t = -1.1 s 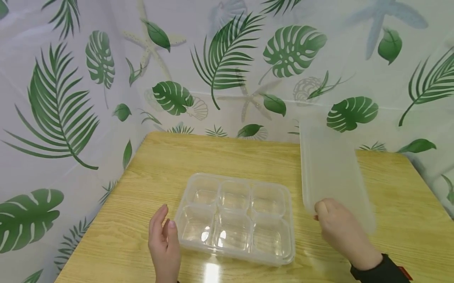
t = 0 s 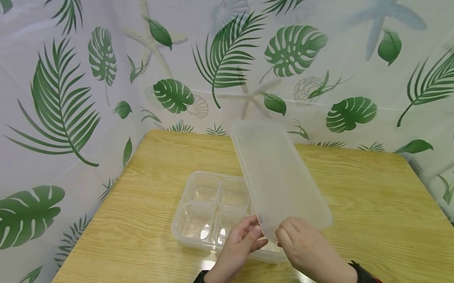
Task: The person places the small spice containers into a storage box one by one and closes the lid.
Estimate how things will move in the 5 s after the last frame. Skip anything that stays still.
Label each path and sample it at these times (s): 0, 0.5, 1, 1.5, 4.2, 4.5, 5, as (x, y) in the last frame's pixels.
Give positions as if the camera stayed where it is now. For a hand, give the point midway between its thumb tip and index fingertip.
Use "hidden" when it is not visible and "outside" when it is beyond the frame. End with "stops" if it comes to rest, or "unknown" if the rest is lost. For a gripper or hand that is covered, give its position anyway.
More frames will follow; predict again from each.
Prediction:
translucent plastic lid: (280, 178) (270, 181) (261, 177) (245, 178) (255, 188) (245, 191) (235, 205)
left hand: (267, 214) (270, 222) (265, 221) (252, 220) (201, 201) (192, 200) (186, 210)
right hand: (282, 230) (275, 236) (275, 235) (305, 207) (317, 197) (304, 203) (293, 216)

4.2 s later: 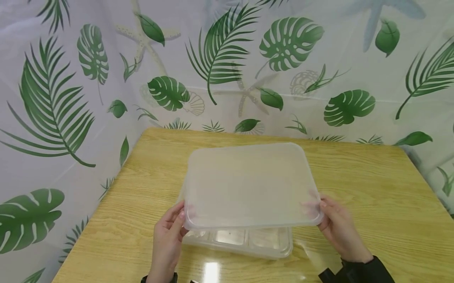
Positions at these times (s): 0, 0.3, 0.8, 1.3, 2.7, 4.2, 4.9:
translucent plastic lid: (251, 186) (242, 189) (232, 202) (232, 209) (229, 199) (228, 197) (226, 197)
clear storage box with six small containers: (231, 216) (231, 216) (231, 216) (231, 216) (229, 206) (228, 203) (226, 202)
left hand: (197, 200) (189, 199) (183, 209) (183, 211) (183, 205) (193, 170) (193, 171)
right hand: (314, 193) (302, 199) (291, 212) (290, 217) (287, 206) (277, 175) (278, 176)

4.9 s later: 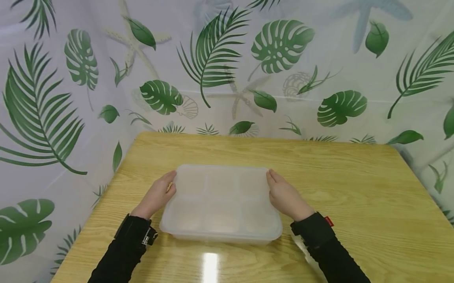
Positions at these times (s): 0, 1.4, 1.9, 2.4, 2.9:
translucent plastic lid: (221, 200) (223, 201) (223, 201) (222, 198) (215, 185)
clear storage box with six small containers: (221, 206) (223, 206) (223, 207) (222, 203) (215, 191)
right hand: (273, 178) (273, 204) (275, 208) (273, 215) (264, 200)

